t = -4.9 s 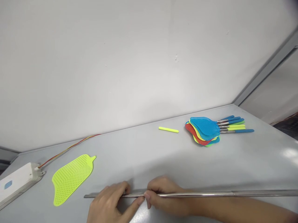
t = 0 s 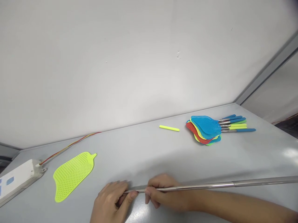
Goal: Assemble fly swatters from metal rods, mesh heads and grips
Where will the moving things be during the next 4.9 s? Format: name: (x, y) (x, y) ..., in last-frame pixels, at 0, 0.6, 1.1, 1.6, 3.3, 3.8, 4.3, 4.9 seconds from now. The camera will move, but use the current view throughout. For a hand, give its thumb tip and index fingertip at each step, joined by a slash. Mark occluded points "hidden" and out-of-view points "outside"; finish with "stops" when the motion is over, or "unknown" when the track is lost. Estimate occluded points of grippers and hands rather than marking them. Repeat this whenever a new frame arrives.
telescopic metal rod: (203, 186) (202, 183) (202, 184) (202, 182) (200, 187) (201, 186) (202, 189) (202, 193)
left hand: (135, 190)/(123, 205) (133, 192)/(129, 200) (135, 191)/(129, 200) (136, 189)/(131, 191) unknown
right hand: (147, 190)/(147, 206) (147, 190)/(147, 204) (147, 188)/(147, 203) (148, 182)/(149, 199) (146, 194)/(147, 207) (147, 193)/(147, 206) (147, 190)/(147, 204) (147, 189)/(146, 204)

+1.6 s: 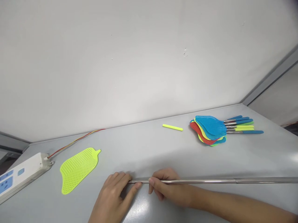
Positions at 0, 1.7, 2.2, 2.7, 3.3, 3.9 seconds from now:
telescopic metal rod: (205, 181) (204, 187) (204, 186) (205, 189) (205, 193) (206, 194)
right hand: (150, 179)/(151, 196) (148, 191)/(148, 204) (149, 190)/(149, 203) (149, 187)/(149, 201) (149, 186)/(148, 201) (149, 190)/(149, 203)

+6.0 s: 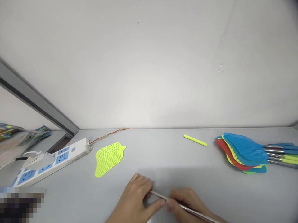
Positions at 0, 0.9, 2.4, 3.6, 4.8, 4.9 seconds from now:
telescopic metal rod: (193, 212) (209, 213) (203, 214) (242, 222) outside (247, 221)
left hand: (163, 200)/(149, 203) (159, 195)/(152, 206) (159, 196)/(160, 201) (161, 196)/(158, 205) (161, 202)/(169, 206) (164, 201)/(170, 200)
right hand: (167, 201)/(171, 215) (167, 199)/(170, 216) (167, 201)/(168, 216) (167, 199)/(165, 213) (169, 204)/(172, 222) (171, 197)/(171, 216)

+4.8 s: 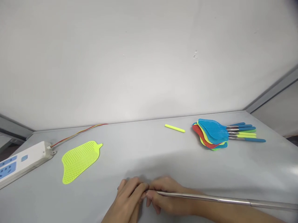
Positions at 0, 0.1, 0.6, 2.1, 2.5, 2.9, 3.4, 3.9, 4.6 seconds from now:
telescopic metal rod: (212, 198) (212, 190) (208, 180) (210, 184) (211, 181) (204, 194) (184, 210) (182, 206) (190, 196)
left hand: (141, 194)/(150, 196) (144, 193)/(150, 190) (129, 183)/(132, 188) (140, 199)/(137, 216) (141, 191)/(142, 202) (130, 183)/(132, 186) (132, 192)/(127, 207) (135, 191)/(129, 207) (131, 191)/(135, 201)
right hand: (150, 194)/(152, 210) (151, 187)/(152, 204) (157, 172)/(155, 195) (155, 184)/(161, 221) (158, 176)/(164, 205) (153, 182)/(156, 205) (153, 203)/outside (152, 199)/(154, 222) (154, 189)/(167, 204)

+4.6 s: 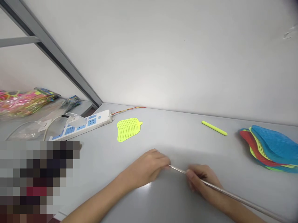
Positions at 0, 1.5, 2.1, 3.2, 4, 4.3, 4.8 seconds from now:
telescopic metal rod: (226, 193) (256, 198) (254, 201) (260, 197) (251, 182) (246, 177) (245, 180)
left hand: (163, 163)/(166, 172) (180, 169)/(171, 173) (182, 172)/(178, 171) (187, 172)/(190, 168) (171, 157)/(156, 161) (166, 153)/(148, 156) (165, 155)/(147, 159)
right hand: (185, 171)/(195, 188) (186, 166)/(187, 182) (185, 167)/(184, 185) (185, 166)/(187, 183) (196, 156)/(199, 177) (200, 153)/(202, 175) (199, 156)/(199, 179)

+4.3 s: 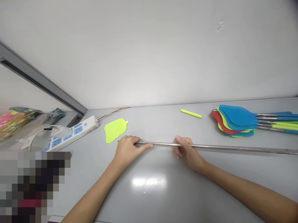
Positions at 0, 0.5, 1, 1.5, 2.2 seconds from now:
left hand: (150, 144)/(134, 150) (150, 147)/(133, 153) (150, 147)/(134, 154) (150, 148)/(137, 156) (150, 148)/(139, 156)

